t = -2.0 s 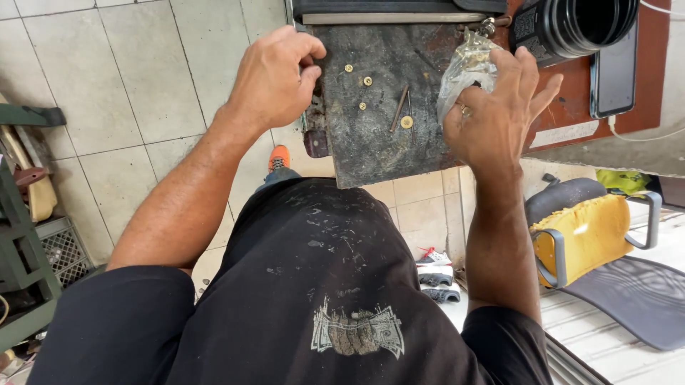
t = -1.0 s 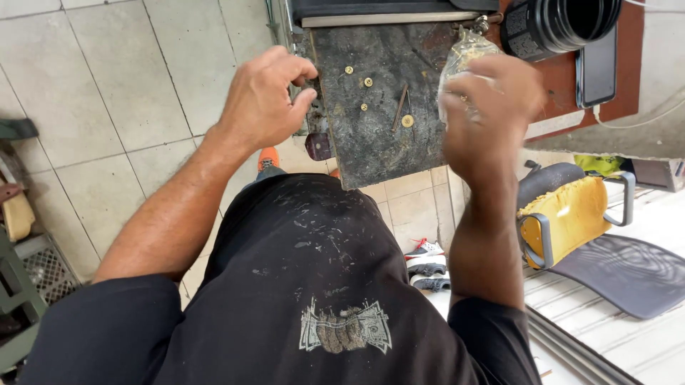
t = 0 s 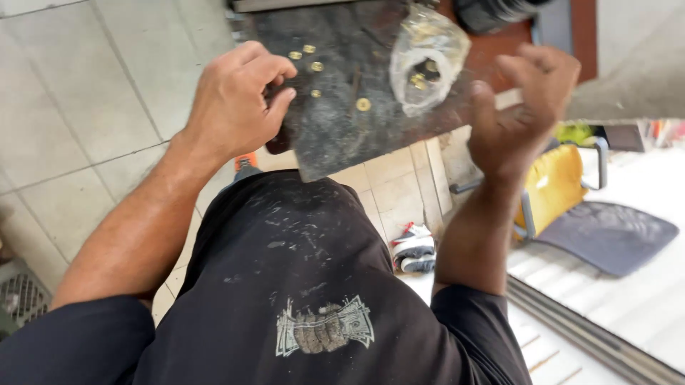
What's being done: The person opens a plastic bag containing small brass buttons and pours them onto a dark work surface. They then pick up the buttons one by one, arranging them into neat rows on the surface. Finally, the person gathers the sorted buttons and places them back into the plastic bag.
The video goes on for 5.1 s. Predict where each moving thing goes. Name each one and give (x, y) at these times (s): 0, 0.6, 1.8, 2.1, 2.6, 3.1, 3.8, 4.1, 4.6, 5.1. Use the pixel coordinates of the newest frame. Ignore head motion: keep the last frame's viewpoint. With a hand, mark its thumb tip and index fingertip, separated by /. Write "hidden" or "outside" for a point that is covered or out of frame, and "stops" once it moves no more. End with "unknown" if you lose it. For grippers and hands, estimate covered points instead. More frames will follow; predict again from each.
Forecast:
clear plastic bag of brass buttons: (428, 62) (431, 56) (409, 52) (409, 52) (409, 52) (409, 52) (451, 49) (445, 49) (445, 51) (434, 55)
small brass button: (316, 93) (316, 93) (316, 93) (316, 93) (316, 93) hidden hidden hidden (331, 33) (331, 33)
left hand: (286, 90)/(289, 78) (322, 113)/(325, 97) (267, 102)/(265, 85) (307, 103)/(304, 92) (316, 94)/(312, 89) (318, 33)/(320, 54) (368, 76)/(411, 75) (376, 99)/(396, 81) (393, 98)/(406, 94) (420, 142)/(417, 136)
right hand: (487, 85)/(499, 68) (421, 89)/(414, 77) (450, 77)/(447, 74) (445, 84)/(445, 89) (349, 42)/(353, 43) (400, 46)/(408, 43) (442, 84)/(435, 76) (435, 84)/(437, 80) (447, 82)/(444, 87) (406, 137)/(414, 139)

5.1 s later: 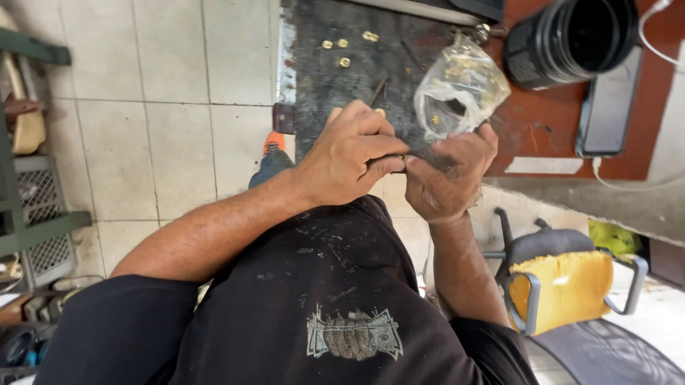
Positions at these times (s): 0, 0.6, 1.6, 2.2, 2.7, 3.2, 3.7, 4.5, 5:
small brass button: (405, 157) (320, 101) hidden hidden hidden (320, 68) stops
left hand: (405, 161)/(406, 156) (321, 101)/(308, 94) (302, 81)/(303, 57) (351, 104)/(348, 78) (351, 116)/(351, 91) (275, 87)/(267, 69) (261, 136)/(259, 126) (132, 253)/(183, 258) (195, 240)/(200, 248)
right hand: (397, 155)/(406, 162) (371, 134)/(368, 149) (428, 124)/(428, 110) (454, 126)/(454, 121) (433, 116)/(434, 121) (452, 116)/(450, 125) (320, 97)/(338, 99) (344, 69)/(341, 49) (339, 63)/(341, 42)

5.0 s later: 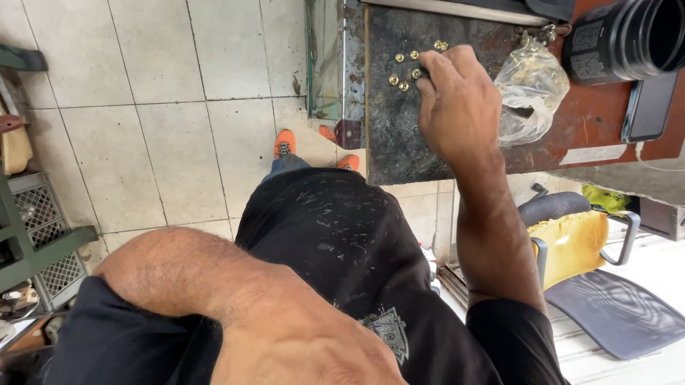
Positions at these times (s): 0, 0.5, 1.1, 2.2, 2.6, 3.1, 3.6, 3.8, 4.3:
left hand: (399, 300)/(381, 299) (410, 223)/(370, 239) (399, 56)/(428, 40) (417, 17)/(442, 26) (385, 74)/(392, 66) (389, 85)/(393, 78) (375, 89)/(378, 71) (369, 84)/(374, 67) (479, 99)/(503, 106)
right hand: (421, 79)/(424, 58) (538, 138)/(543, 141) (528, 178)/(537, 177) (521, 176)/(534, 177) (477, 176)/(486, 175) (434, 120)/(434, 118) (428, 124)/(432, 116) (526, 155)/(520, 158) (549, 156)/(555, 147)

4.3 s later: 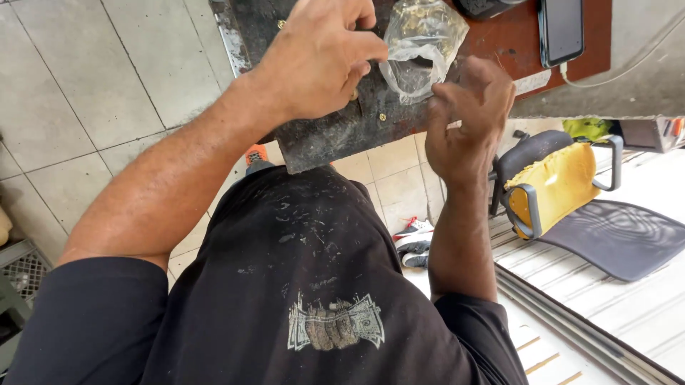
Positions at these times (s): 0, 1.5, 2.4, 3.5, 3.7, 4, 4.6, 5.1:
clear plastic bag of brass buttons: (422, 48) (426, 40) (424, 38) (422, 24) (424, 17) (427, 13) (429, 14) (439, 14)
left hand: (355, 58)/(377, 59) (345, 237)/(357, 226) (299, 42)/(305, 52) (408, 80)/(410, 73) (417, 33)/(395, 36) (397, 26)/(400, 30) (401, 33)/(404, 35) (415, 35)/(422, 33)
right hand: (445, 97)/(442, 87) (416, 78)/(420, 63) (416, 85)/(415, 67) (435, 54)/(423, 45) (429, 40)/(431, 40) (422, 46)/(434, 17) (422, 48)/(435, 26) (432, 52)/(446, 28)

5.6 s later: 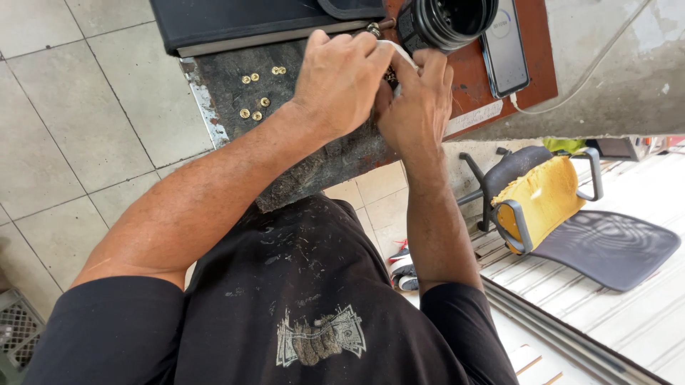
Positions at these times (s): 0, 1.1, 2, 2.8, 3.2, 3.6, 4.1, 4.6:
clear plastic bag of brass buttons: (396, 58) (377, 58) (373, 68) (375, 74) stops
left hand: (366, 74)/(377, 62) (339, 93)/(356, 49) (333, 98)/(348, 60) (336, 94)/(342, 94) (338, 99)/(353, 95) (345, 105)/(348, 102) (341, 108)/(338, 103) (345, 120)/(353, 96)
right hand: (384, 83)/(389, 52) (370, 88)/(370, 56) (372, 100)/(369, 88) (360, 111)/(364, 93) (367, 114)/(371, 102) (365, 114)/(369, 103) (370, 119)/(370, 110) (366, 121)/(367, 113)

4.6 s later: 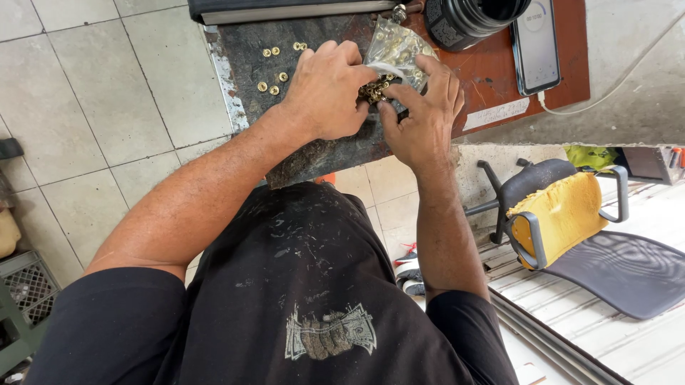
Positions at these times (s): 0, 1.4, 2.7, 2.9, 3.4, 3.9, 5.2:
left hand: (363, 103)/(373, 79) (369, 92)/(366, 88) (385, 103)/(375, 84) (376, 88)/(371, 88) (383, 105)/(376, 84) (377, 87)/(371, 85) (381, 91)/(377, 88)
right hand: (385, 105)/(386, 96) (381, 100)/(383, 88) (402, 84)/(395, 93) (403, 84)/(396, 93) (402, 83)/(394, 90) (397, 93)/(387, 85) (380, 102)/(383, 89)

